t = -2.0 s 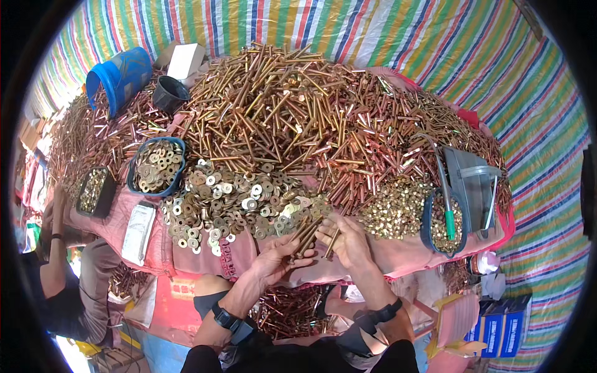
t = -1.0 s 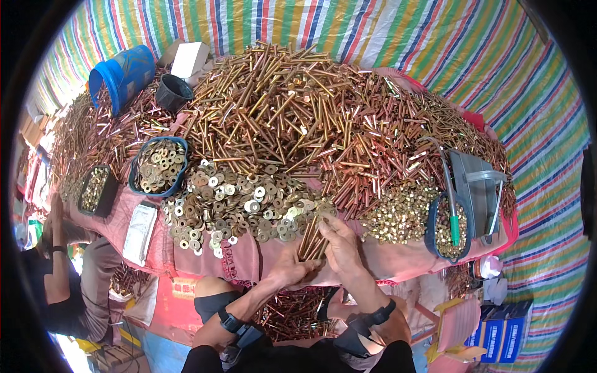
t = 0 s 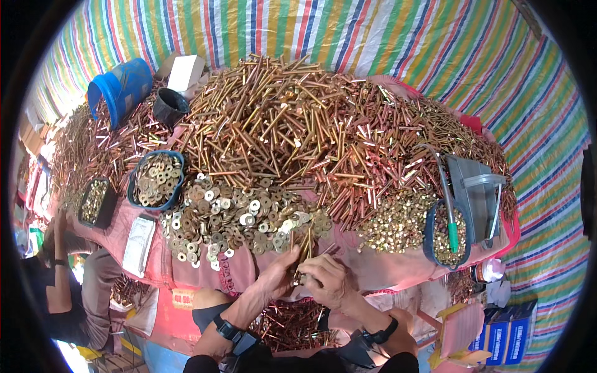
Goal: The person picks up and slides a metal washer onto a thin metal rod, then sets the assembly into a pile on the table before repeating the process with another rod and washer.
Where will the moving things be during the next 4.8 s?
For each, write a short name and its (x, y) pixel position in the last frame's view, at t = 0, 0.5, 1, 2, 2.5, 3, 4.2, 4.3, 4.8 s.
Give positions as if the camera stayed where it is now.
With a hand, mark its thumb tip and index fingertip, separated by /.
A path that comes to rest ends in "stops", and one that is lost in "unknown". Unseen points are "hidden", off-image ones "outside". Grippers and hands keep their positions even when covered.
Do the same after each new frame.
bunch of brass-colored bolts: (303, 254) (303, 255) (309, 254) (303, 254) (294, 258) (292, 260) (292, 264) stops
left hand: (298, 250)/(306, 252) (309, 263)/(313, 250) (313, 269)/(315, 258) (305, 265)/(305, 247) (303, 263)/(303, 250) (307, 263)/(306, 255) (306, 269)/(306, 262) stops
right hand: (308, 274)/(304, 268) (315, 229)/(316, 229) (311, 223)/(310, 215) (302, 259)/(302, 238) (307, 264)/(309, 241) (329, 239)/(331, 229) (319, 250)/(319, 248) (319, 251)/(318, 249) (361, 219)/(355, 209)

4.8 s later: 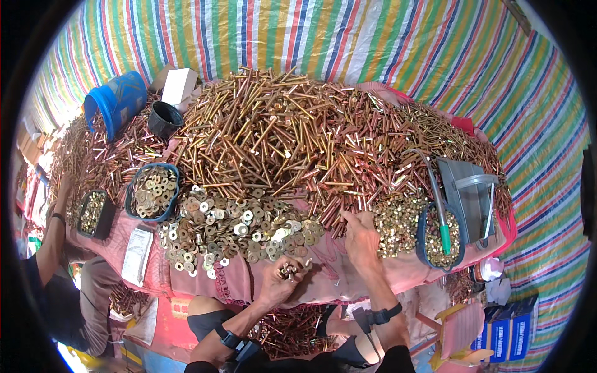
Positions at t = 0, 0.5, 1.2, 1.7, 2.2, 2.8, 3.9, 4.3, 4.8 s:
copper-colored metal sleeve: hidden (339, 227) (316, 258) hidden hidden hidden hidden hidden hidden
small brass nut: hidden hidden hidden hidden hidden (336, 260) (312, 265) stops
right hand: (352, 225)/(346, 215) (351, 223)/(350, 220) (318, 254)/(323, 236) (325, 259)/(327, 245) (349, 260)/(352, 254) (338, 260)/(338, 254) (310, 270)/(315, 260) stops

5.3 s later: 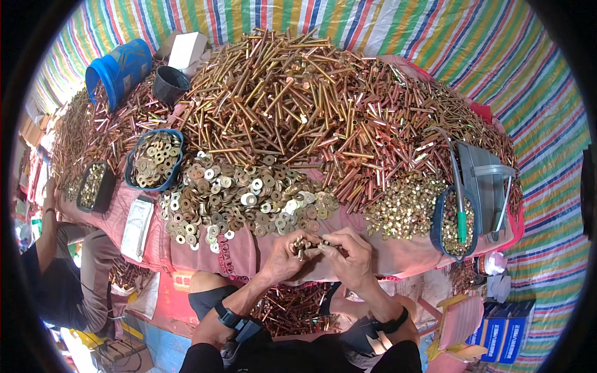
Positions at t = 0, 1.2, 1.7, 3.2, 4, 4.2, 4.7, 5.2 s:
flat metal washer: hidden hidden hidden (331, 229) (318, 244) (319, 243) hidden hidden
right hand: (321, 247)/(327, 237) (315, 251)/(324, 237) (315, 257)/(328, 247) (337, 224)/(335, 227) (355, 203)/(359, 194) (351, 202)/(360, 196) (355, 208)/(363, 208) (342, 221)/(344, 219)

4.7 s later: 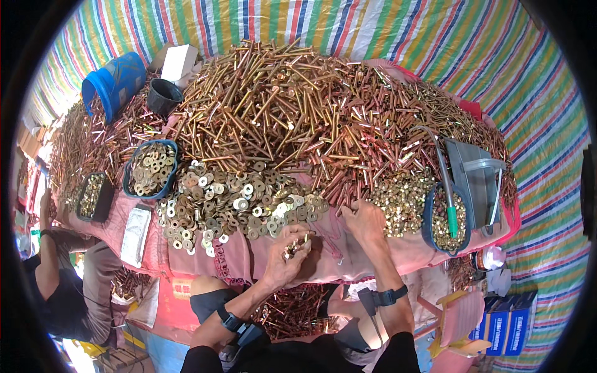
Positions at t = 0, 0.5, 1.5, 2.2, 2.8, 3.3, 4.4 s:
bunch of brass-colored bolts: (293, 247) (292, 249) (288, 241) (278, 240) (288, 255) (295, 248) (302, 245)
copper-colored metal sleeve: hidden (339, 207) (305, 238) (324, 239) (322, 237) hidden hidden
left hand: (308, 244)/(310, 235) (307, 250)/(309, 238) (310, 244)/(301, 243) (299, 234)/(291, 240) (302, 245)/(305, 233) (304, 245)/(308, 232) (306, 244)/(316, 228)
right hand: (345, 209)/(354, 209) (332, 221)/(334, 220) (310, 246)/(309, 232) (328, 229)/(332, 226) (325, 226)/(328, 224) (310, 236)/(310, 230) (332, 234)/(326, 225)

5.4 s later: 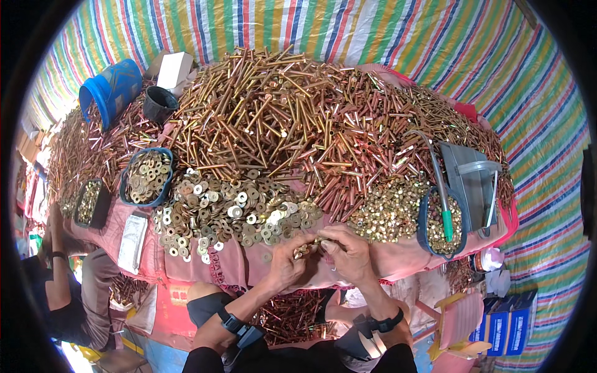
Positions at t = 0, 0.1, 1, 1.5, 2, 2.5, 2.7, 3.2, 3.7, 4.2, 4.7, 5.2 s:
right hand: (324, 244)/(322, 232) (324, 244)/(321, 233) (319, 245)/(316, 238) (314, 248)/(324, 240) (319, 247)/(324, 240) (318, 247)/(322, 238) (320, 246)/(320, 236) (316, 247)/(322, 240) (315, 248)/(320, 239) (316, 249)/(321, 239) (316, 248)/(320, 239) (311, 250)/(323, 242)

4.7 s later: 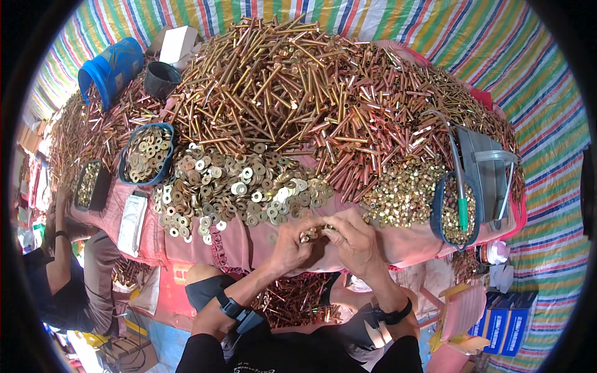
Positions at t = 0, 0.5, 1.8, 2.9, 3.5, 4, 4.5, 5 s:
bunch of brass-colored bolts: (310, 234) (309, 235) (307, 235) (296, 245) (307, 234) stops
flat metal washer: hidden hidden hidden (327, 205) (334, 204) (322, 224) stops
left hand: (310, 235)/(326, 221) (314, 236)/(326, 222) (317, 232)/(324, 225) (304, 242)/(316, 218) (323, 236)/(325, 226) (323, 236)/(323, 226) (319, 238)/(323, 226) (316, 237)/(320, 217)
right hand: (326, 231)/(330, 221) (320, 232)/(333, 224) (325, 228)/(330, 221) (315, 207)/(324, 199) (331, 203)/(332, 202) (325, 219)/(323, 222) (326, 222)/(326, 225) (374, 196)/(377, 187)

